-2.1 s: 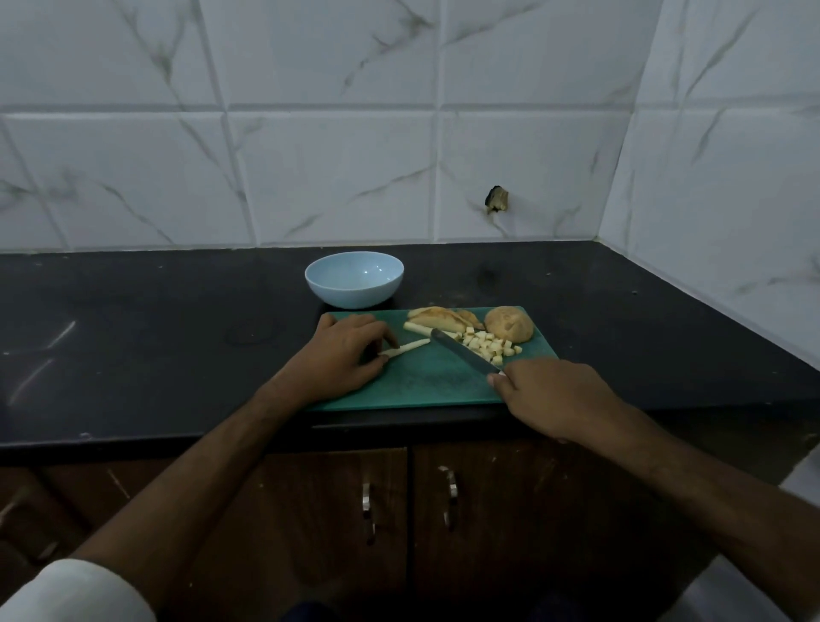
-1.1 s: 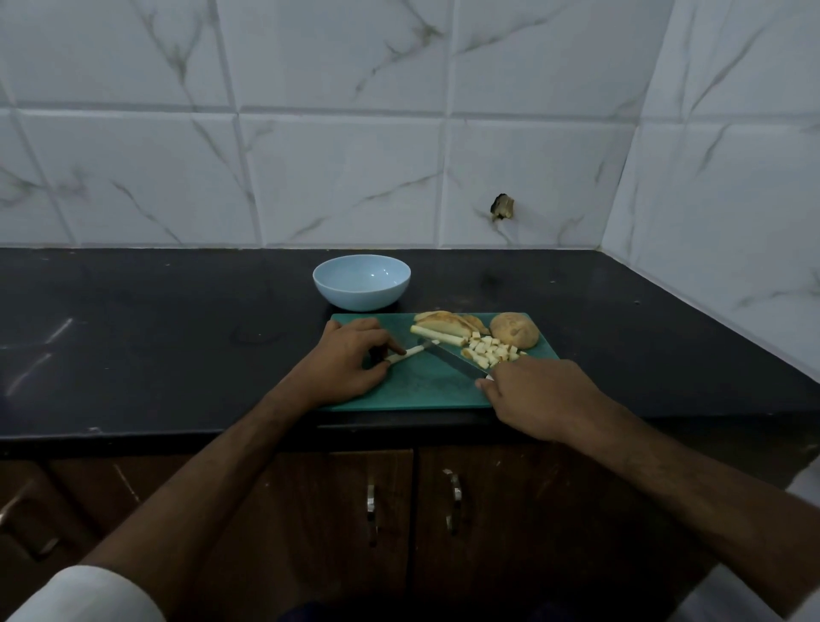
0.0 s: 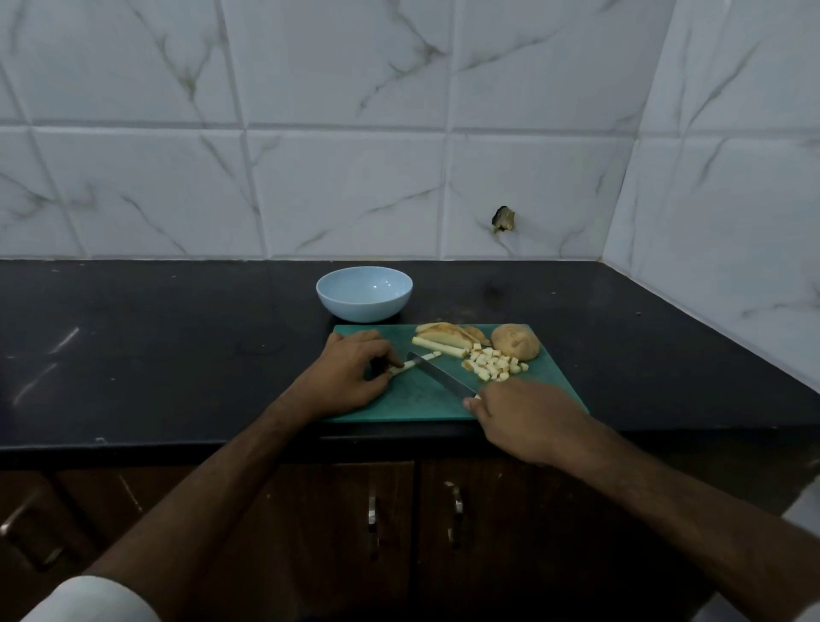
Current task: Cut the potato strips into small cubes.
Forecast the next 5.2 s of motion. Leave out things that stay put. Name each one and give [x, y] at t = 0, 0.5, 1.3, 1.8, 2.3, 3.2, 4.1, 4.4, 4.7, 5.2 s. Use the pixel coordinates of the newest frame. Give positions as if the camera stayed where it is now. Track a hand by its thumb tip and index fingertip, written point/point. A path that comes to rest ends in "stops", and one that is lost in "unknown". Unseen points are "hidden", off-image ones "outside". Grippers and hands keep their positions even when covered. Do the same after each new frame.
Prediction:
kitchen knife: [455, 385] [450, 389] [443, 392] [440, 396] [437, 388] [509, 384] [471, 378] [504, 385] [470, 380] [489, 367]
potato strip: [438, 346] [438, 346] [438, 346] [438, 346] [438, 346] [438, 346] [444, 345] [448, 345] [444, 345] [409, 357]
left hand: [392, 375]/[396, 368] [392, 375]/[389, 373] [389, 376]/[382, 374] [392, 375]/[383, 375] [392, 376]/[379, 358] [404, 364]/[430, 353] [412, 340]/[426, 339] [428, 342]/[427, 335] [423, 342]/[424, 336] [391, 361]/[383, 357]
right hand: [459, 397]/[486, 421] [455, 398]/[481, 424] [447, 404]/[472, 428] [444, 408]/[471, 430] [443, 397]/[473, 422] [521, 396]/[550, 427] [480, 386]/[502, 412] [507, 390]/[530, 416] [476, 387]/[500, 412] [494, 372]/[516, 401]

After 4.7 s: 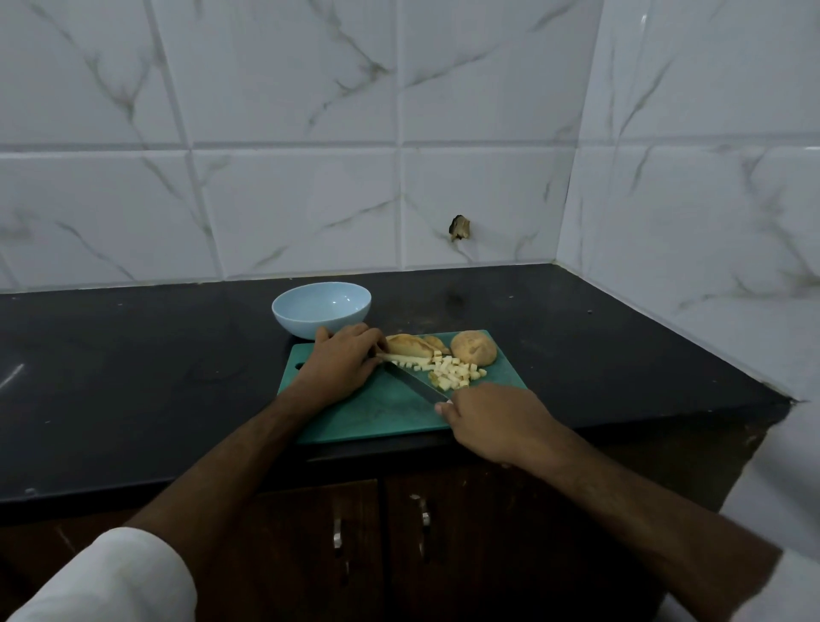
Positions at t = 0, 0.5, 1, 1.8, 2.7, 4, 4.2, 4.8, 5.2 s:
kitchen knife: [428, 391] [446, 377] [425, 380] [426, 389] [410, 386] [423, 399] [400, 386] [393, 397] [399, 388]
potato strip: [402, 358] [368, 372] [368, 373] [363, 377] [363, 378] [368, 374] [365, 377] [368, 374] [360, 379]
left hand: [383, 355]/[384, 350] [350, 378]/[342, 374] [344, 382]/[361, 371] [340, 386]/[360, 375] [343, 389]/[360, 376] [345, 391]/[341, 389] stops
right hand: [434, 398]/[459, 420] [450, 381]/[474, 408] [429, 385]/[456, 407] [428, 393]/[460, 415] [414, 395]/[442, 420] [423, 396]/[454, 419] [406, 397]/[437, 418] [401, 408]/[432, 429] [402, 398]/[434, 420]

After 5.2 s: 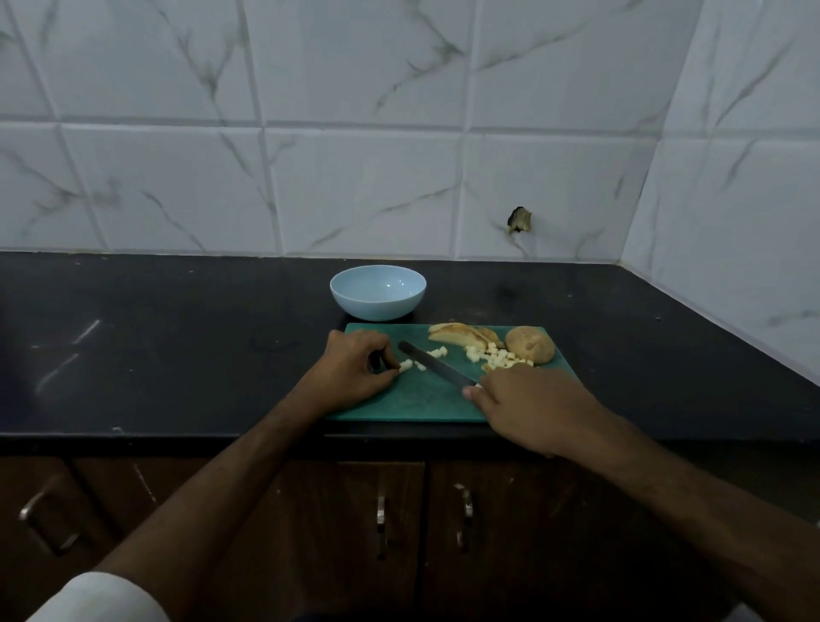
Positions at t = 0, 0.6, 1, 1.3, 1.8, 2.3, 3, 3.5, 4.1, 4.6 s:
kitchen knife: [455, 376] [507, 377] [513, 393] [585, 352] [555, 352] [548, 381] [522, 386] [508, 375] [471, 380] [457, 371]
potato strip: [413, 363] [421, 360] [433, 356] [463, 356] [464, 362] hidden hidden hidden hidden hidden
potato slice: hidden hidden hidden hidden [456, 337] [456, 337] [460, 338] [442, 331] [427, 372] [430, 371]
left hand: [399, 372]/[390, 372] [380, 361]/[404, 345] [428, 345]/[427, 355] [459, 359]/[462, 355] [420, 372]/[435, 362] [406, 322]/[440, 314] [456, 342]/[453, 332] [436, 329]/[431, 323] [415, 376]/[417, 366] [419, 375]/[415, 366]
right hand: [458, 386]/[488, 412] [511, 389]/[539, 414] [525, 395]/[552, 424] [589, 360]/[619, 392] [563, 362]/[592, 398] [558, 393]/[591, 426] [526, 391]/[549, 420] [513, 379]/[537, 407] [475, 387]/[501, 414] [458, 372]/[488, 395]

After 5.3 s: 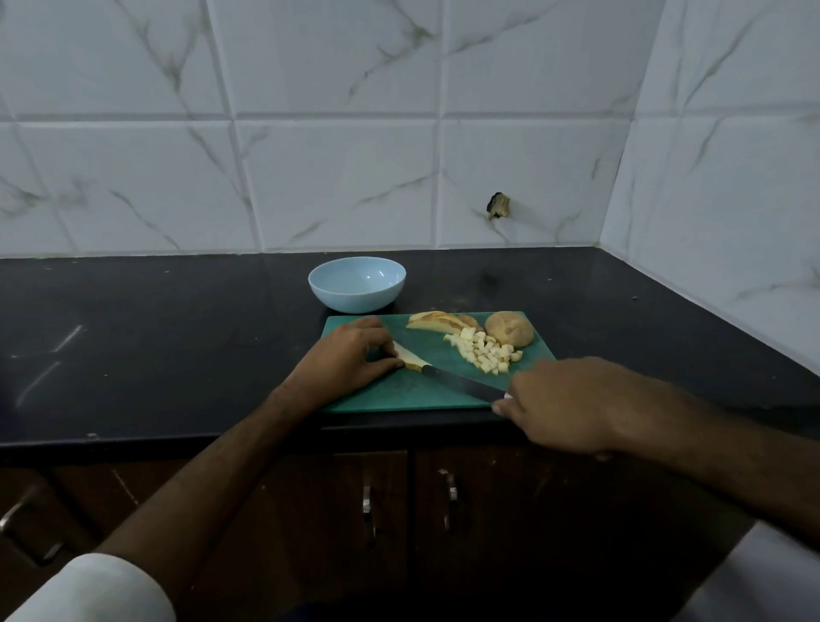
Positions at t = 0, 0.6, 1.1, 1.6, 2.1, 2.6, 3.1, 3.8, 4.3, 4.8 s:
kitchen knife: [482, 390] [462, 363] [465, 379] [461, 358] [464, 374] [454, 382] [453, 379] [446, 390] [447, 385] [430, 372]
potato slice: [407, 357] [400, 336] stops
left hand: [401, 363]/[394, 358] [386, 359]/[393, 352] [393, 362]/[400, 354] [389, 366]/[400, 355] [389, 368]/[395, 359] [391, 369]/[392, 364] [391, 368]/[394, 364] [393, 369]/[388, 367] [392, 366]/[387, 367] [345, 344]/[377, 325]
right hand: [485, 400]/[529, 422] [464, 366]/[492, 388] [466, 388]/[493, 411] [464, 365]/[498, 390] [466, 381]/[492, 402] [460, 393]/[489, 411] [455, 391]/[485, 414] [449, 407]/[476, 428] [450, 395]/[483, 420] [430, 379]/[457, 405]

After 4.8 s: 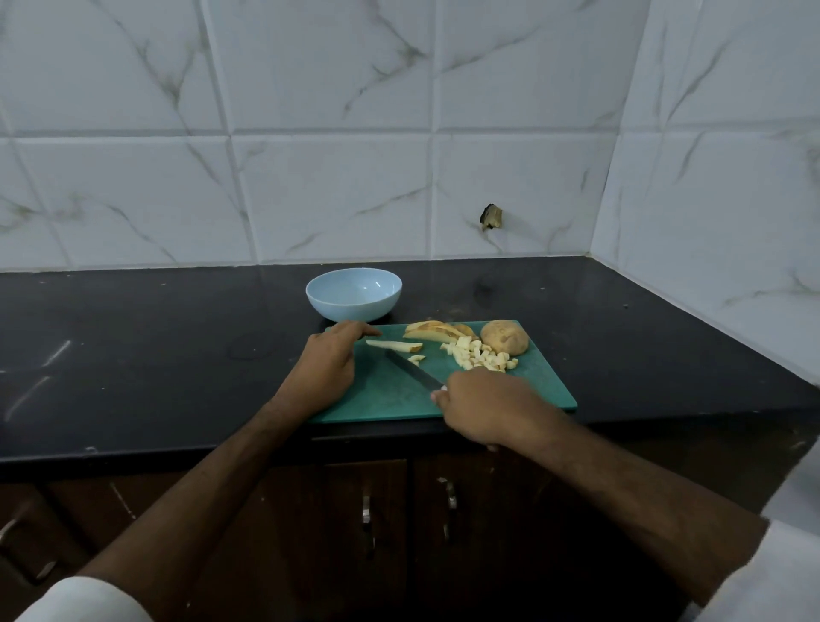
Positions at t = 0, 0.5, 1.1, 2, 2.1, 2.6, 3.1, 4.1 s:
kitchen knife: [428, 380] [471, 371] [457, 370] [469, 378] [467, 378] [431, 370] [420, 361] [448, 397]
potato slice: [395, 345] [402, 349] [406, 360] stops
left hand: [343, 354]/[374, 334] [386, 354]/[393, 343] [395, 369]/[395, 366] [394, 365]/[394, 361] [396, 366]/[391, 360] [405, 371]/[386, 358] [405, 371]/[387, 359] [398, 368]/[387, 361]
right hand: [428, 387]/[455, 412] [471, 376]/[496, 403] [459, 374]/[488, 400] [472, 383]/[501, 404] [470, 386]/[499, 408] [429, 376]/[453, 399] [426, 368]/[442, 383] [449, 415]/[475, 436]

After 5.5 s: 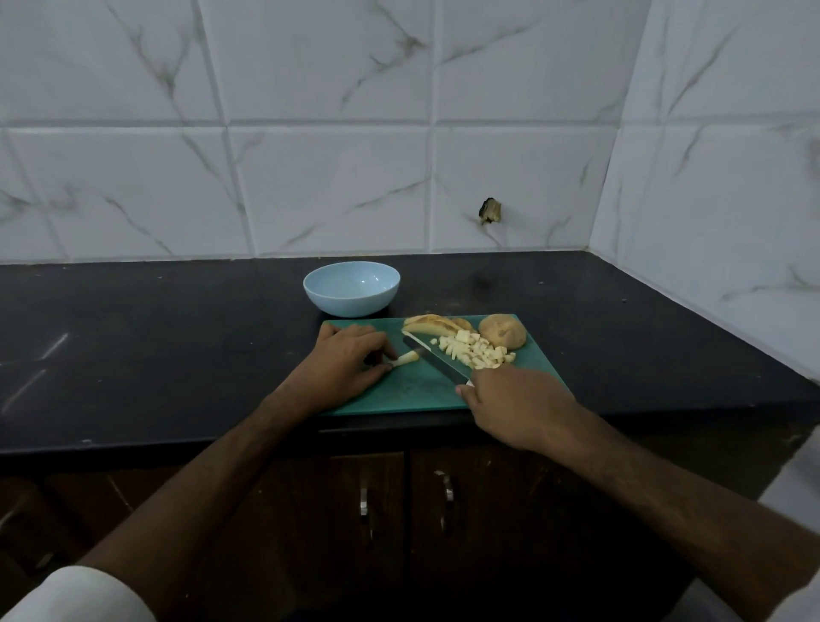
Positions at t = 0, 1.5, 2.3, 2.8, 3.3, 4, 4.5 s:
kitchen knife: [452, 372] [437, 368] [430, 363] [428, 372] [422, 376] [417, 397] [498, 332]
potato slice: [404, 359] [393, 364] [393, 363] [389, 365] [386, 366] [395, 362] [413, 355]
left hand: [390, 364]/[391, 359] [373, 372]/[382, 366] [372, 371]/[378, 365] [372, 369]/[371, 345] [370, 373]/[367, 342] [374, 373]/[368, 343] [395, 362]/[414, 347]
right hand: [451, 382]/[477, 405] [438, 376]/[462, 401] [429, 372]/[454, 393] [426, 382]/[448, 404] [421, 385]/[445, 407] [418, 406]/[445, 430] [504, 341]/[517, 362]

